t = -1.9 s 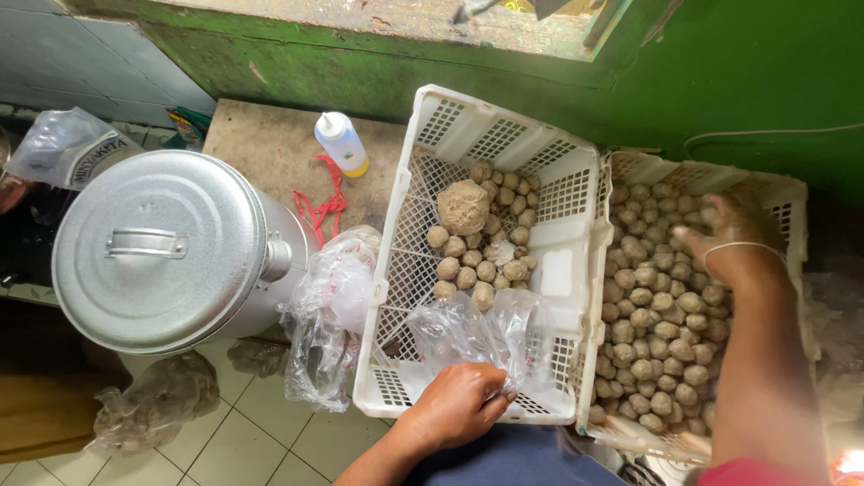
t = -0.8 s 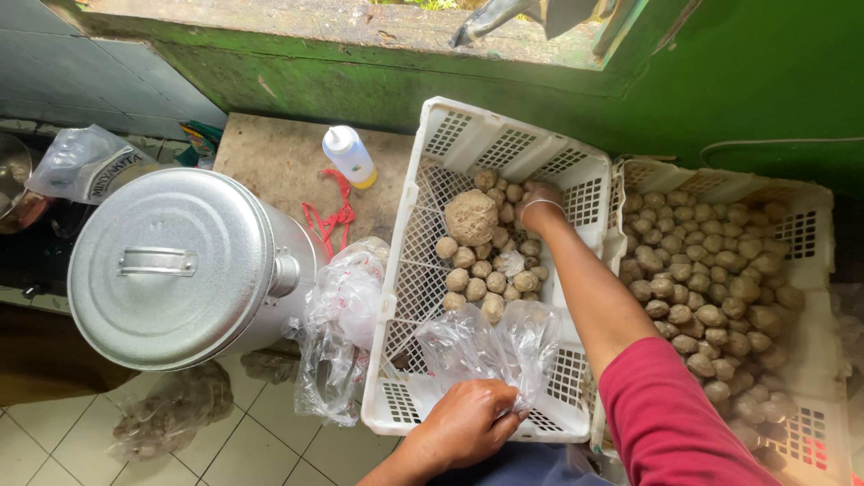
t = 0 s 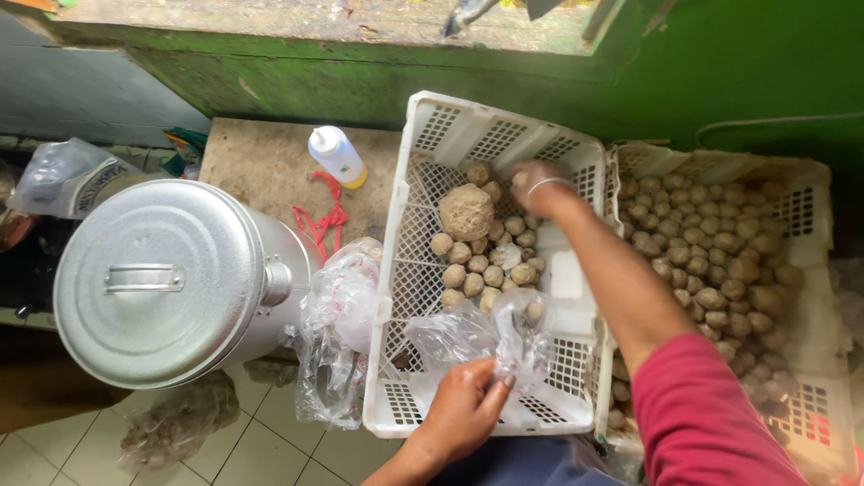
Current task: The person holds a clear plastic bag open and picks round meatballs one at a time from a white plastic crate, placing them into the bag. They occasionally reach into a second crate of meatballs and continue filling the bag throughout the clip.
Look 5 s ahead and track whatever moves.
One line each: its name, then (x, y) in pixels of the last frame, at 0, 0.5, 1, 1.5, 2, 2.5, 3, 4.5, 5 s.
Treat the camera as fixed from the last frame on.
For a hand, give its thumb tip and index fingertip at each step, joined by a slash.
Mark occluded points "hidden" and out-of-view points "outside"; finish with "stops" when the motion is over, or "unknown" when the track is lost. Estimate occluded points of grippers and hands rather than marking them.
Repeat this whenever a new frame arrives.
clear plastic bag: (486, 340) (493, 342) (505, 345) (506, 339) (499, 340) (488, 353) (522, 352) (520, 346) (525, 353)
left hand: (510, 378)/(505, 383) (476, 362)/(486, 340) (477, 362)/(478, 333) (491, 356)/(490, 321) (493, 372)/(490, 326) (459, 371)/(452, 318) (479, 359)/(496, 354) (487, 360)/(502, 334) (485, 368)/(500, 338)
right hand: (511, 187)/(507, 173) (675, 275)/(720, 242) (659, 397)/(641, 365) (685, 330)/(679, 316) (650, 320)/(649, 323) (519, 321)/(528, 286) (594, 347)/(590, 313) (619, 332)/(617, 316) (582, 398)/(573, 365)

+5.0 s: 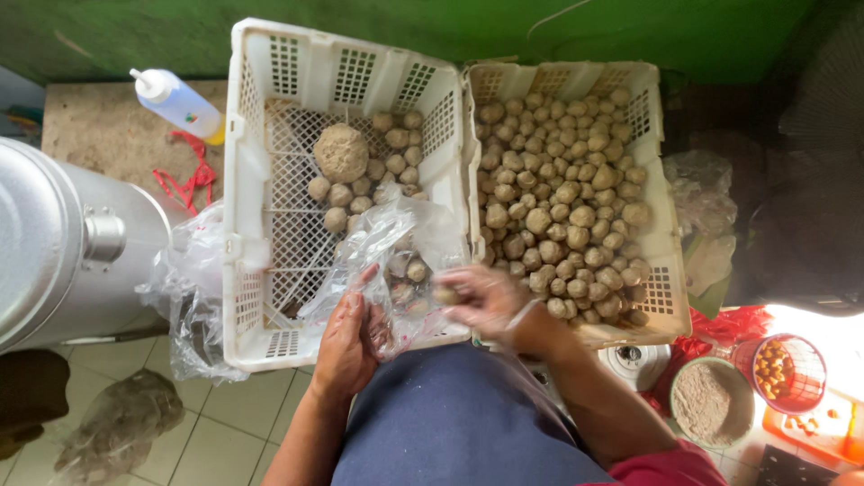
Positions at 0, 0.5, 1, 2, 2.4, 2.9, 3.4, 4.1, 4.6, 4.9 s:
clear plastic bag: (398, 277) (399, 283) (398, 281) (401, 278) (397, 275) (404, 292) (414, 283) stops
left hand: (356, 294)/(376, 268) (349, 307)/(366, 279) (345, 311)/(363, 283) (357, 304)/(381, 279) (355, 304)/(373, 274) (347, 309)/(371, 285) (363, 299)/(394, 278) (381, 294)/(407, 288) (372, 295)/(399, 277) (374, 295)/(400, 279)
right hand: (451, 308)/(444, 281) (525, 238)/(525, 217) (604, 170)/(603, 143) (521, 229)/(519, 209) (492, 296)/(476, 281) (457, 294)/(455, 278) (529, 279)/(527, 278) (466, 283)/(478, 236) (505, 311)/(501, 288) (554, 265)/(550, 251)

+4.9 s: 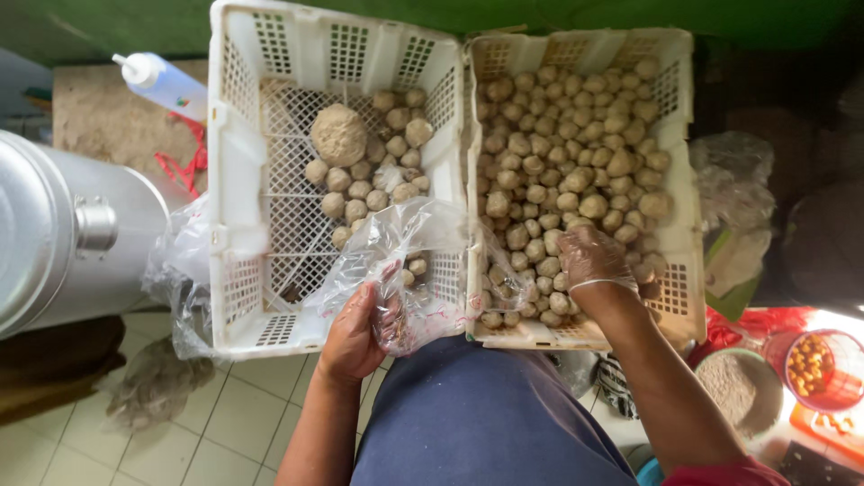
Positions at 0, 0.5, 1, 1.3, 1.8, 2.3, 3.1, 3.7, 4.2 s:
left hand: (368, 284)/(397, 267) (374, 283)/(402, 265) (376, 275)/(406, 255) (376, 274)/(407, 253) (373, 280)/(401, 258) (386, 312)/(392, 263) (398, 313)/(391, 252) (396, 316)/(390, 254) (393, 320)/(386, 257)
right hand: (563, 255)/(560, 239) (557, 249)/(559, 232) (553, 309)/(557, 293) (476, 316)/(483, 280) (532, 300)/(520, 284) (478, 306)/(468, 288) (510, 322)/(508, 295) (564, 277)/(565, 263) (538, 272)/(534, 248)

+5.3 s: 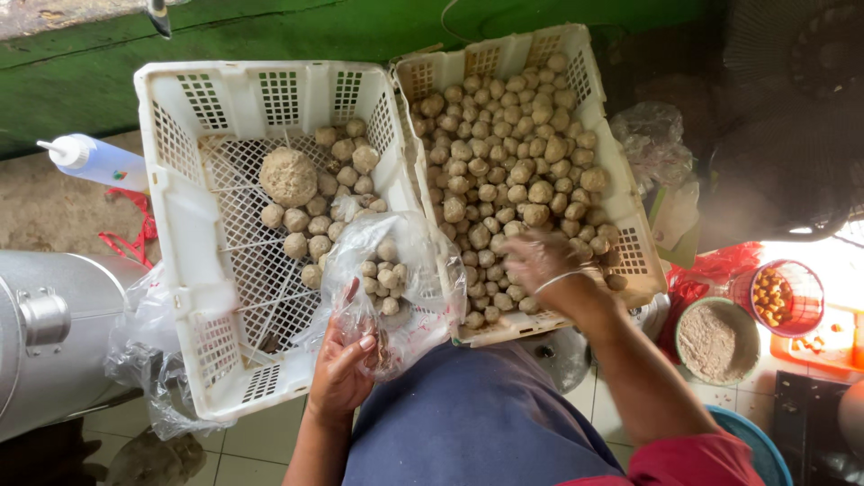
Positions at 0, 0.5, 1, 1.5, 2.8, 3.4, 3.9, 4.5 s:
right hand: (507, 263)/(502, 252) (464, 303)/(456, 280) (515, 182)/(514, 193) (407, 301)/(386, 270) (469, 186)/(466, 184) (464, 186)/(458, 172) (456, 274)/(435, 250) (489, 207)/(481, 193)

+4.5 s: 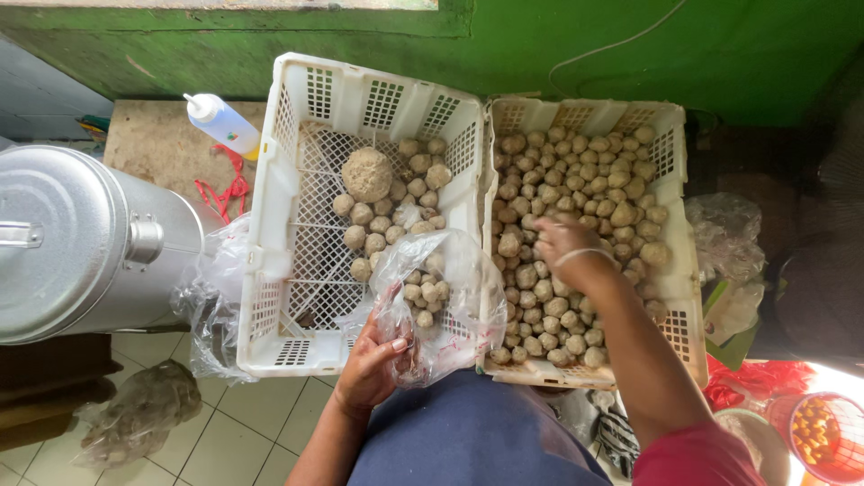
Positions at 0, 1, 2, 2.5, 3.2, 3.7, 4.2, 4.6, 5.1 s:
clear plastic bag: (435, 304) (431, 305) (433, 306) (418, 308) (424, 306) (419, 299) (428, 305) stops
right hand: (545, 255)/(540, 239) (562, 259)/(548, 244) (530, 248)/(529, 244) (469, 352)/(466, 341) (512, 233)/(503, 222) (419, 325)/(404, 291) (523, 271)/(525, 257) (500, 317)/(488, 314) (517, 270)/(514, 262)

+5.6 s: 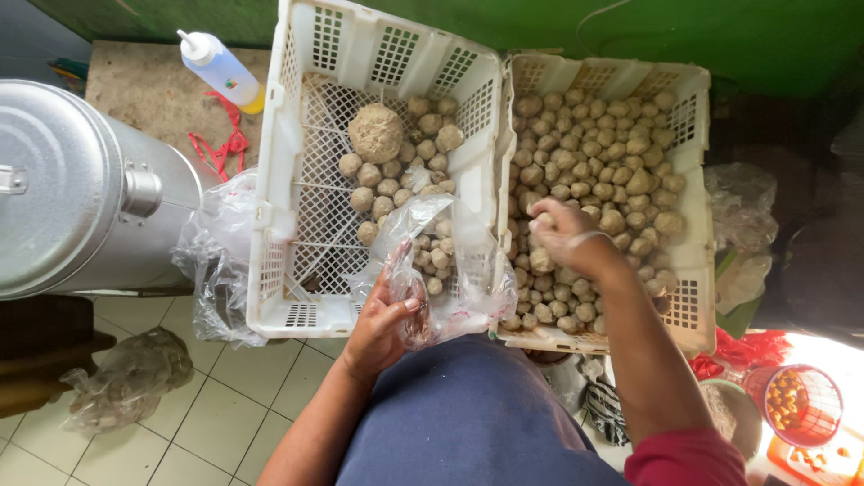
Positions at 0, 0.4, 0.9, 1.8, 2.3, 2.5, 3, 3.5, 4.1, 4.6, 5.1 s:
clear plastic bag: (439, 270) (419, 274) (430, 271) (454, 281) (435, 272) (431, 275) (416, 283) (403, 288) (418, 293) (406, 295) (438, 288)
left hand: (415, 306)/(406, 244) (407, 310)/(399, 255) (406, 290)/(396, 254) (406, 275)/(433, 268) (399, 268)/(426, 250) (397, 270)/(422, 249) (381, 269)/(403, 243) (379, 273)/(408, 252) (369, 272)/(395, 246) (369, 273)/(405, 252) (408, 300)/(423, 304)
right hand: (536, 224)/(533, 215) (411, 267)/(405, 250) (473, 306)/(488, 254) (558, 223)/(550, 215) (558, 171)/(553, 156) (558, 172)/(558, 158) (430, 275)/(422, 255) (399, 308)/(395, 278) (455, 299)/(464, 288) (412, 267)/(407, 264) (474, 307)/(486, 266)

